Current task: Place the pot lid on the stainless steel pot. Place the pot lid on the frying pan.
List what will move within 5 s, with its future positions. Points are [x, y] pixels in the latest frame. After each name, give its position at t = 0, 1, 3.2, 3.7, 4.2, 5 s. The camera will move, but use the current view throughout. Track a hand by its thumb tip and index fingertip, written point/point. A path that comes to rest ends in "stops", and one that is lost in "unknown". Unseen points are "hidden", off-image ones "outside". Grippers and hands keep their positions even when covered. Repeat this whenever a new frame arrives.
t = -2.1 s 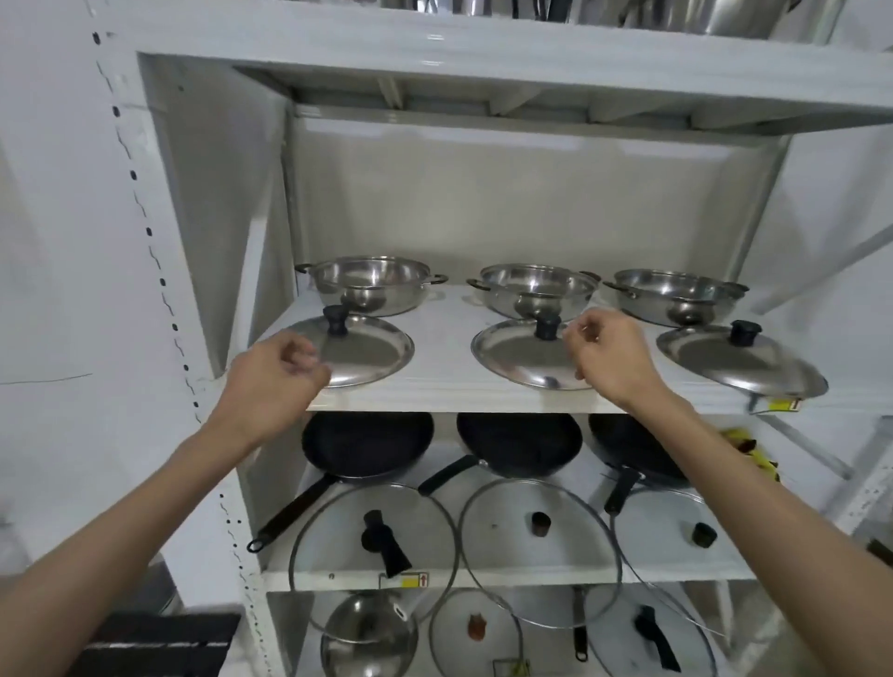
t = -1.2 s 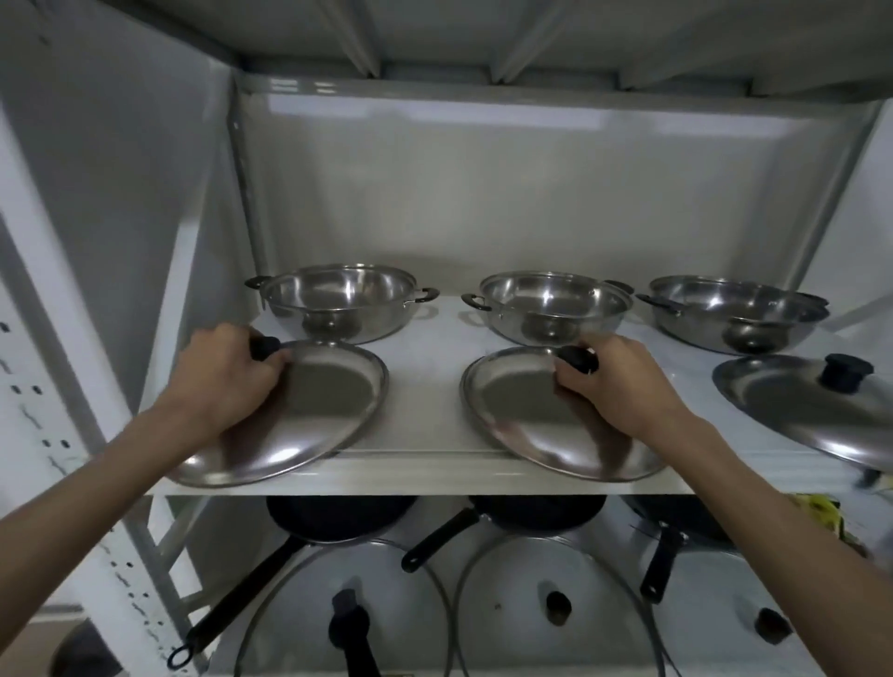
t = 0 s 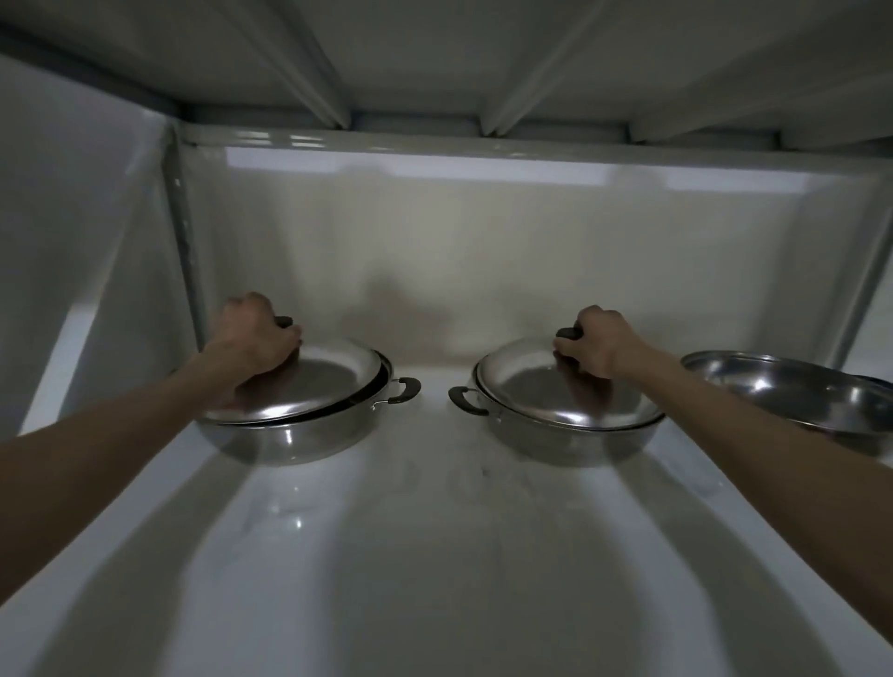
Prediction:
steel lid with black knob: [286, 380] [288, 379] [444, 367] [444, 367] [444, 367] hidden
steel lid with black knob: outside outside [795, 386] [802, 397] [812, 402] outside
left hand: [300, 326]/[267, 332] [318, 332]/[273, 344] unknown
right hand: [555, 342]/[582, 344] [556, 337]/[586, 320] [807, 346]/[831, 344] [802, 355]/[839, 353] [816, 360]/[849, 358] outside

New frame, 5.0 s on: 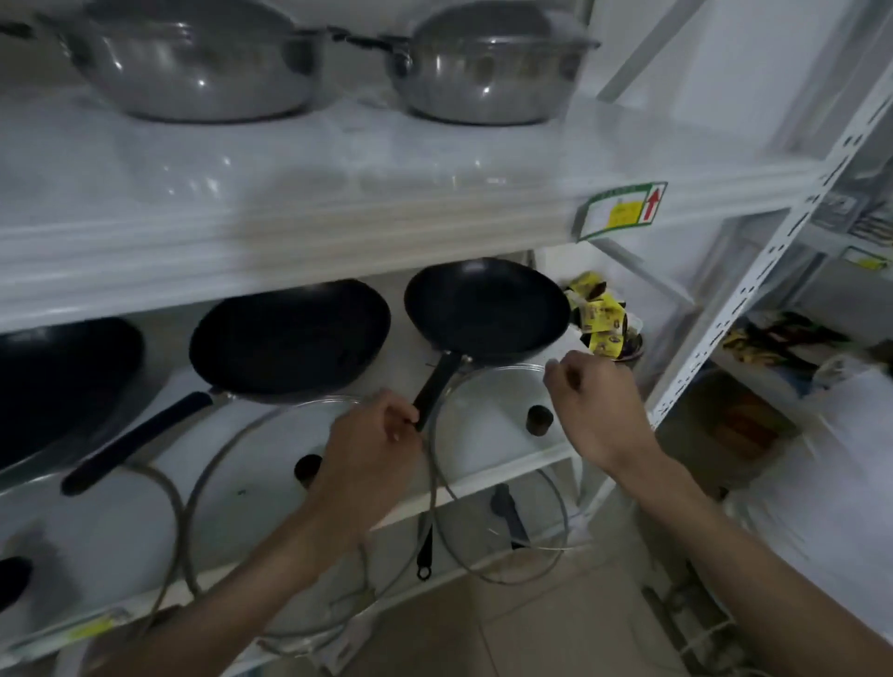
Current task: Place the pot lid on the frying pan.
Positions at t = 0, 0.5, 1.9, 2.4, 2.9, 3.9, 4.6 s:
glass lid with brown knob: [523, 447] [532, 457] [501, 339] [497, 332] [493, 333] [412, 356] [412, 356]
glass lid with brown knob: [300, 516] [300, 516] [300, 516] [300, 516] [300, 516] [325, 517] [279, 412]
black frying pan: [487, 309] [494, 320] [495, 333] [499, 336] [489, 343] [448, 357] [448, 357]
black frying pan: [290, 339] [290, 339] [290, 339] [290, 339] [290, 339] [293, 342] [279, 357]
left hand: [409, 427]/[421, 421] [454, 376]/[446, 407] [495, 414]/[498, 452] [498, 413]/[503, 450] [501, 410]/[494, 456] [192, 409]/[154, 455] [239, 455]/[210, 483]
right hand: [556, 359]/[572, 399] [523, 404]/[540, 403] [493, 294]/[502, 296] [488, 283]/[497, 287] [474, 305]/[497, 276] [290, 473]/[310, 461] [247, 359]/[277, 363]

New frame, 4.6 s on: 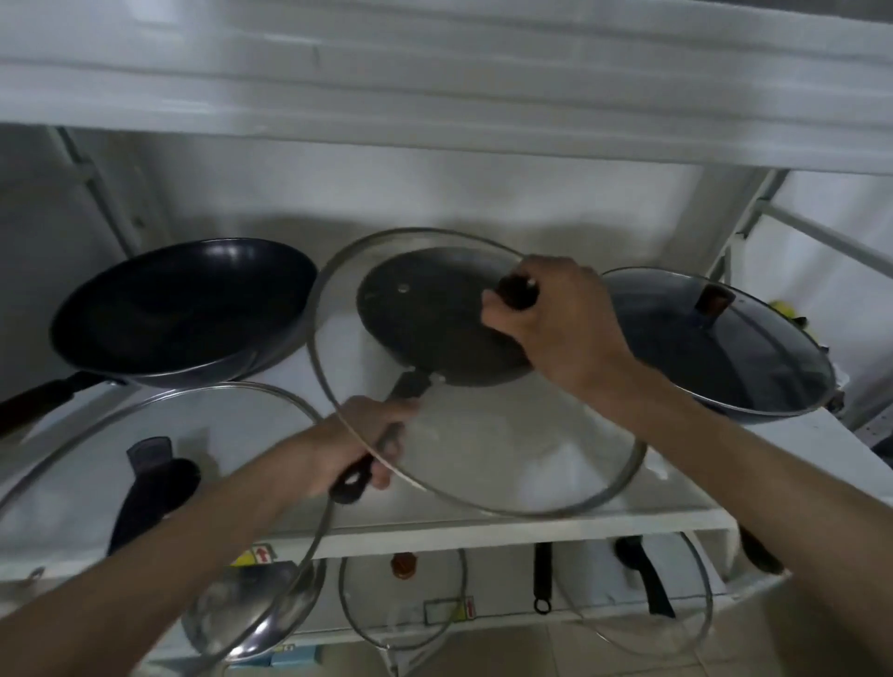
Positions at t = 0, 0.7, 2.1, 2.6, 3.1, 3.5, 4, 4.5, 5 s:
glass lid with brown knob: [477, 370] [473, 328] [475, 319] stops
glass lid with black stand handle: [156, 519] [156, 519] [156, 519] [210, 518] [218, 536] [168, 538] [180, 351] [169, 355] [163, 349]
black frying pan: [453, 315] [471, 343] stops
black wok with wooden handle: [186, 313] [186, 313] [186, 313] [225, 305] [223, 305] [208, 301] [208, 348] [204, 367] [205, 361]
left hand: [422, 410]/[394, 433] [493, 457]/[486, 499] [375, 505]/[375, 557] outside [13, 414]/outside outside/[26, 466] [46, 513]/[29, 546] [83, 520]/[85, 549] [80, 516]/[74, 548]
right hand: [482, 292]/[510, 306] [462, 280]/[477, 279] [296, 310]/[318, 317] [112, 493]/[133, 495] [132, 501]/[175, 465] [63, 469]/[60, 445] [119, 293]/[150, 290] [131, 299]/[125, 303] [153, 286]/[131, 294]

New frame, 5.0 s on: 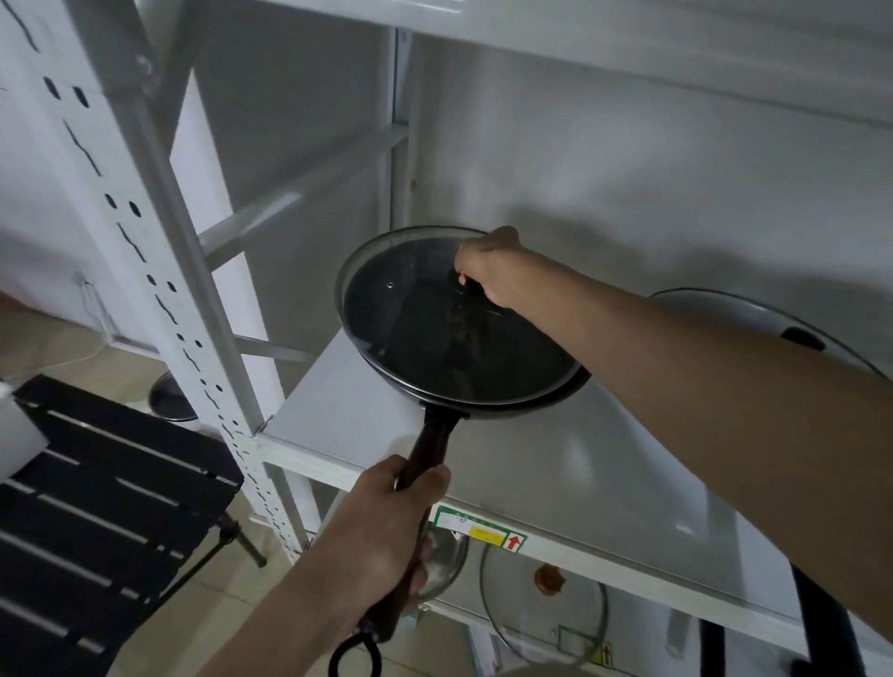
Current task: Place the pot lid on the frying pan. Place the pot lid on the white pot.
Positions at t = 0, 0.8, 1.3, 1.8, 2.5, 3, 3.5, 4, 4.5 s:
black wok with wooden handle: [465, 332] [468, 334] [476, 320] [485, 340] hidden hidden hidden hidden hidden
steel lid with black knob: [441, 561] [441, 561] [441, 561] [441, 561] [398, 578] [382, 582] [408, 467] [414, 458] [419, 463]
left hand: [444, 465]/[433, 491] [439, 458]/[434, 480] [449, 417]/[443, 451] [392, 559]/[392, 565] [418, 533]/[413, 513] [392, 530]/[374, 521] [415, 426]/[395, 417] [424, 425]/[406, 413] [431, 437]/[414, 400]
right hand: [475, 256]/[470, 262] [493, 226]/[510, 252] [453, 616]/[421, 623] [469, 504]/[462, 513] [468, 427]/[469, 428] [463, 418]/[474, 415] [466, 445]/[473, 453] [473, 450]/[478, 457] [494, 460]/[496, 470]

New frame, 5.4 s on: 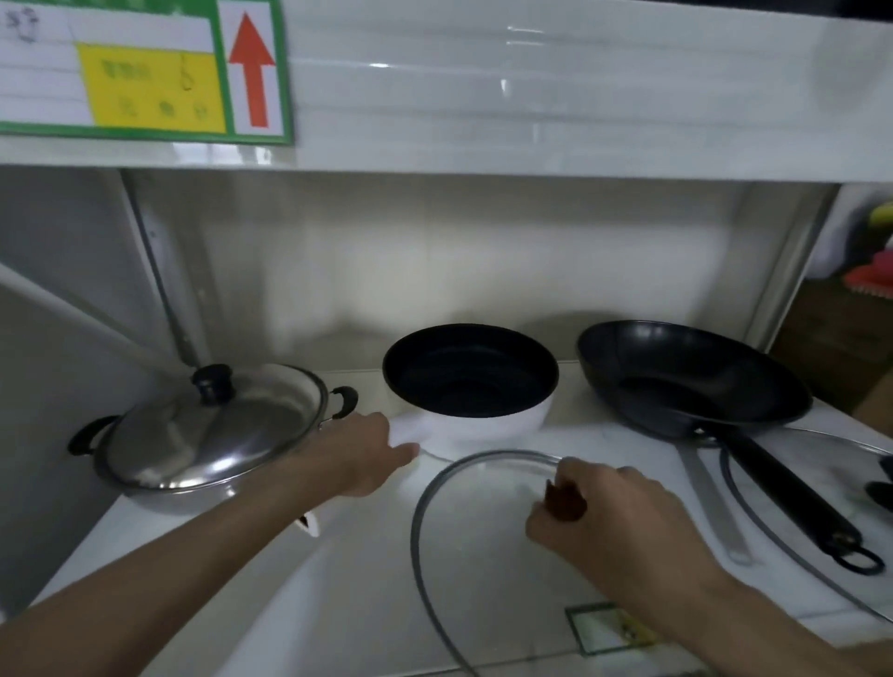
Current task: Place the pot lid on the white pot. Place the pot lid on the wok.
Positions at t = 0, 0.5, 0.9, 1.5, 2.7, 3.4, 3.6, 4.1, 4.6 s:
glass lid with crown knob: [551, 558] [497, 368] [487, 381] [489, 383] [510, 382] stops
white pot with long handle: [470, 391] [486, 411] [485, 415] [489, 415] [508, 414] stops
glass lid with black stand handle: [823, 516] [823, 516] [823, 516] [823, 516] outside outside outside [767, 380] [741, 378]
dark wok with dark handle: [691, 380] [691, 380] [691, 380] [691, 380] [720, 373] [720, 372] [729, 378] [747, 397] [741, 394]
left hand: [420, 441]/[380, 444] [474, 476]/[440, 468] [489, 481]/[461, 482] [492, 486]/[462, 487] [796, 470]/[806, 494] [757, 468]/[767, 487] [770, 481]/[776, 501] [808, 497]/[812, 535] [796, 496]/[804, 535]
right hand: [535, 506]/[574, 516] [471, 318]/[494, 320] [462, 342]/[484, 335] [471, 344]/[491, 343] outside outside outside [743, 340]/[757, 347] [732, 338]/[737, 338]

